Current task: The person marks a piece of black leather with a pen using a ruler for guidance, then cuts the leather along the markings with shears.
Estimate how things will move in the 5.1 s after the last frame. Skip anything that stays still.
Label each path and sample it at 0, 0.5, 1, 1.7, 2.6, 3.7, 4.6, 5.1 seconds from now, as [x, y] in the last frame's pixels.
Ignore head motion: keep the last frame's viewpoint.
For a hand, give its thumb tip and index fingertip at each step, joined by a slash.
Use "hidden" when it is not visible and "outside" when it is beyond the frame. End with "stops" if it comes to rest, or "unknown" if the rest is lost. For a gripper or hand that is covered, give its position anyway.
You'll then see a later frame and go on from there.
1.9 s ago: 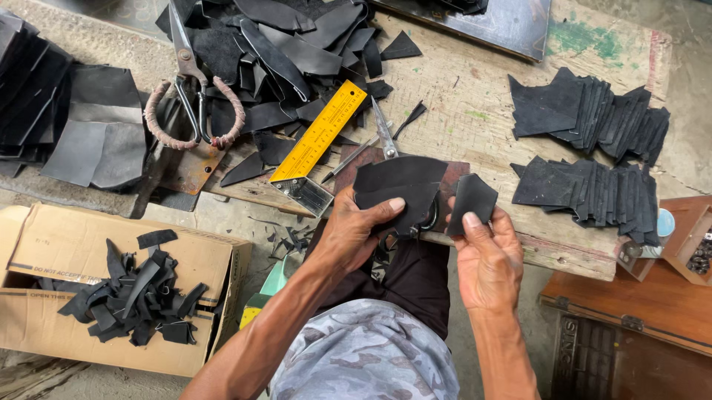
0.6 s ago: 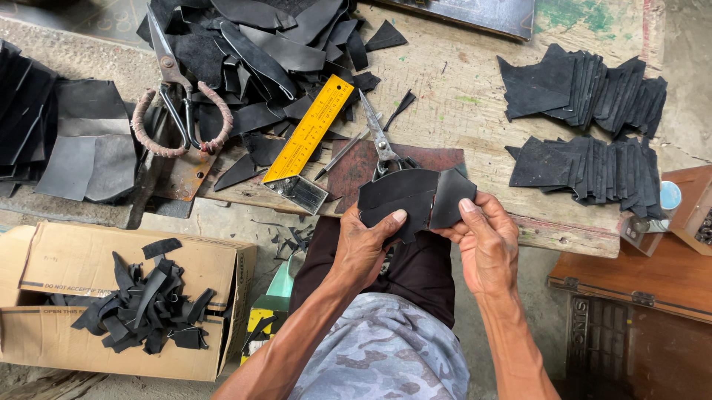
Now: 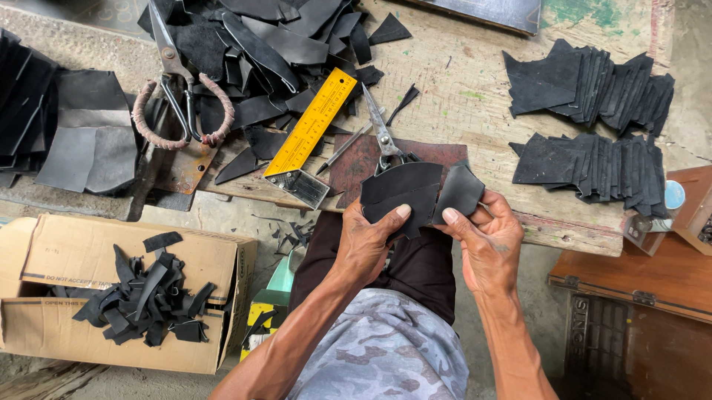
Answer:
large black leather piece: [403, 193] [401, 192] [401, 192] [401, 193] [403, 220] [399, 228] [390, 237] [391, 239]
small black leather piece: [459, 192] [460, 191] [459, 192] [458, 193] [466, 196] [460, 202] [450, 208] [451, 209]
left hand: [405, 211]/[402, 192] [403, 209]/[399, 189] [403, 209]/[400, 190] [403, 213]/[402, 195] [425, 217]/[441, 192] [424, 223]/[451, 188] [415, 241]/[435, 217] [416, 243]/[437, 220]
right hand: [450, 213]/[464, 190] [440, 223]/[465, 191] [439, 222]/[462, 189] [439, 225]/[460, 193] [450, 230]/[479, 198] [444, 233]/[456, 186] [440, 243]/[448, 184] [445, 247]/[449, 187]

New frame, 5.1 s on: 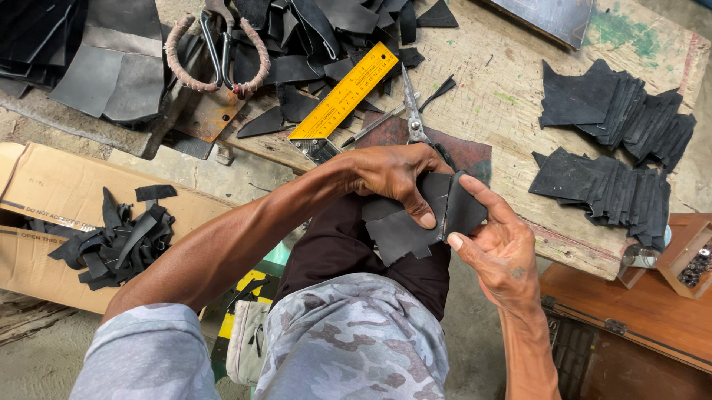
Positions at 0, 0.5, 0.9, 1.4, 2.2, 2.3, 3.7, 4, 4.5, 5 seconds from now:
small black leather piece: [465, 206] [464, 205] [462, 206] [461, 208] [458, 208] [458, 208] [453, 215] stops
left hand: [428, 232]/[449, 214] [429, 229]/[445, 210] [425, 229]/[445, 206] [422, 231]/[438, 214] [419, 230]/[439, 212] [420, 230]/[440, 211] [415, 232]/[434, 214] [416, 230]/[437, 213] [417, 233]/[433, 215] [419, 226]/[440, 204]
right hand: [453, 241]/[466, 184] [449, 237]/[463, 180] [447, 233]/[465, 180] [449, 235]/[463, 187] [447, 233]/[462, 185] [447, 234]/[464, 186] [438, 236]/[460, 190] [436, 235]/[458, 191] [433, 236]/[454, 195] [438, 234]/[457, 198]

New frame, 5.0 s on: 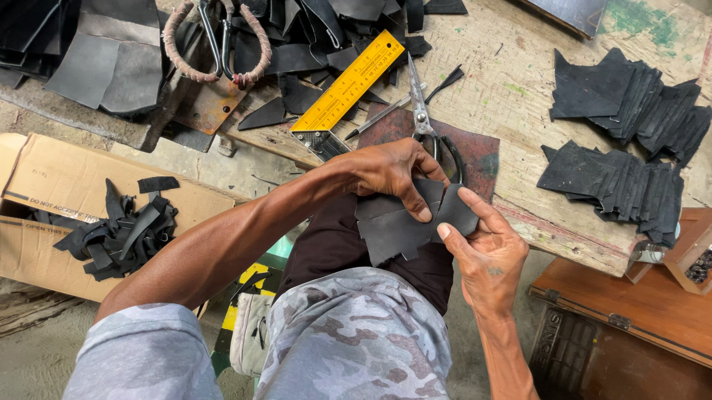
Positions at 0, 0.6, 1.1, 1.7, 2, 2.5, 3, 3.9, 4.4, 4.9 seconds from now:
large black leather piece: [395, 223] [388, 229] [391, 229] [390, 230] [391, 232] [394, 233] [396, 234] [402, 234] [420, 237] [430, 231]
small black leather piece: [455, 213] [449, 226] [449, 225] [448, 225] [447, 226] [445, 232] [444, 231] [449, 226] [466, 211] [462, 193]
left hand: [423, 221]/[445, 198] [416, 230]/[444, 203] [422, 218]/[439, 194] [423, 217]/[435, 199] [425, 219]/[436, 199] [428, 218]/[443, 194] [428, 217]/[440, 192] [433, 216]/[439, 188] [437, 210]/[430, 188] [440, 191]/[433, 198]
right hand: [443, 229]/[463, 191] [433, 234]/[445, 201] [438, 229]/[450, 203] [435, 227]/[448, 201] [435, 227]/[449, 203] [447, 223]/[457, 205] [450, 218]/[462, 205] [459, 211]/[481, 190] [455, 205]/[452, 200] [471, 214]/[458, 206]

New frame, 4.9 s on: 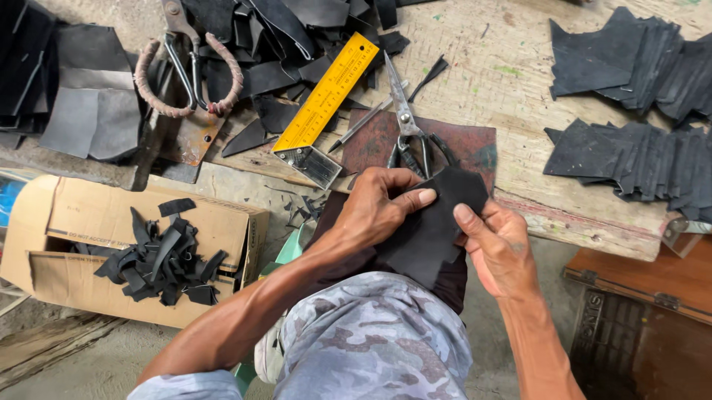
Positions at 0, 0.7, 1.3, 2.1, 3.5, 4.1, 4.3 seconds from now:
large black leather piece: [424, 239] [432, 229] [329, 180] [350, 187] [433, 154] stops
small black leather piece: [459, 190] [440, 198] [325, 130] [359, 130] [427, 114] stops
black-handled shears: [407, 124] [407, 124] [407, 124] [463, 97] [491, 76] stops
clear pen: [363, 121] [363, 121] [363, 121] [363, 121] [382, 73] [507, 147] [516, 160]
left hand: [428, 196]/[424, 202] [419, 222]/[408, 229] [327, 174]/[333, 178] [348, 167]/[363, 173] [359, 99]/[350, 100] [463, 153]/[457, 131] [420, 174]/[425, 127]
right hand: [466, 216]/[454, 207] [439, 216]/[435, 221] [490, 188]/[485, 175] [511, 130]/[513, 117] [469, 207]/[468, 189] [464, 180]/[463, 160] [485, 172]/[472, 166]

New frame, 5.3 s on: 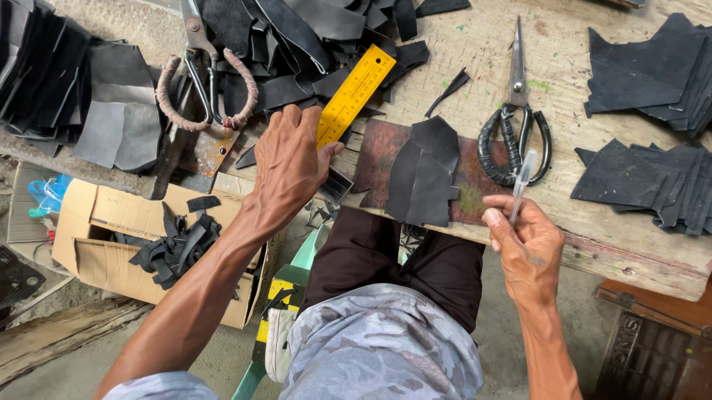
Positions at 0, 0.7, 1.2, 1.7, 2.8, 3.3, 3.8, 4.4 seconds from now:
clear pen: [521, 188] [502, 206] [498, 208] [491, 205] [450, 161] stops
yellow try-square ruler: [345, 108] [266, 127] [306, 124] [354, 159] [387, 160] [391, 164] [365, 141] [394, 157]
left hand: [341, 148]/[317, 114] [278, 155]/[292, 157] [316, 178]/[316, 168] [343, 197]/[350, 151] [377, 189]/[384, 146] [383, 190]/[388, 146] [357, 173]/[360, 130] [384, 189]/[390, 146]
right hand: [488, 213]/[487, 202] [468, 235]/[468, 221] [466, 233]/[466, 221] [463, 229]/[465, 213] [443, 200]/[455, 152] stops

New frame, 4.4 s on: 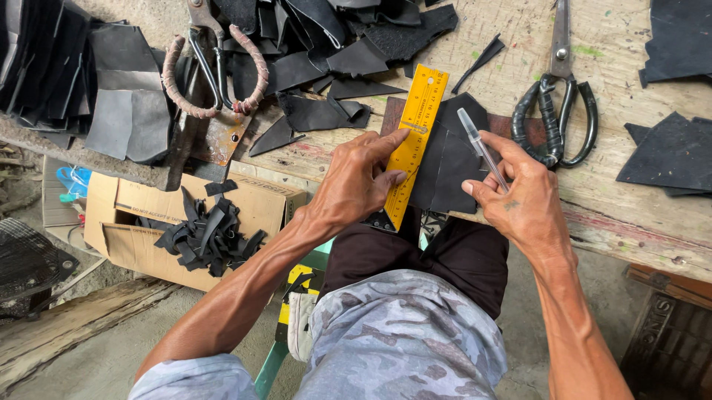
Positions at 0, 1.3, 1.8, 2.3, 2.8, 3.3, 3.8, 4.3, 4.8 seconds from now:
clear pen: [482, 150] [486, 149] [581, 129] [492, 143] [475, 149] [471, 158] [465, 178] [449, 260] [577, 239]
yellow try-square ruler: [412, 143] [411, 148] [410, 150] [407, 151] [408, 151] [409, 151] [409, 151] [410, 148] [295, 140]
left hand: [399, 177]/[407, 130] [397, 178]/[411, 133] [396, 181]/[410, 140] [396, 187]/[410, 142] [397, 188]/[411, 144] [399, 188]/[411, 144] [397, 191]/[411, 144] [398, 187]/[410, 142] [301, 180]/[292, 134]
right hand: [467, 187]/[484, 135] [468, 189]/[489, 137] [552, 136]/[510, 140] [453, 124]/[455, 111] [436, 130]/[441, 118] [434, 136]/[438, 125] [430, 155]/[433, 144] [416, 232]/[415, 218] [530, 226]/[518, 230]

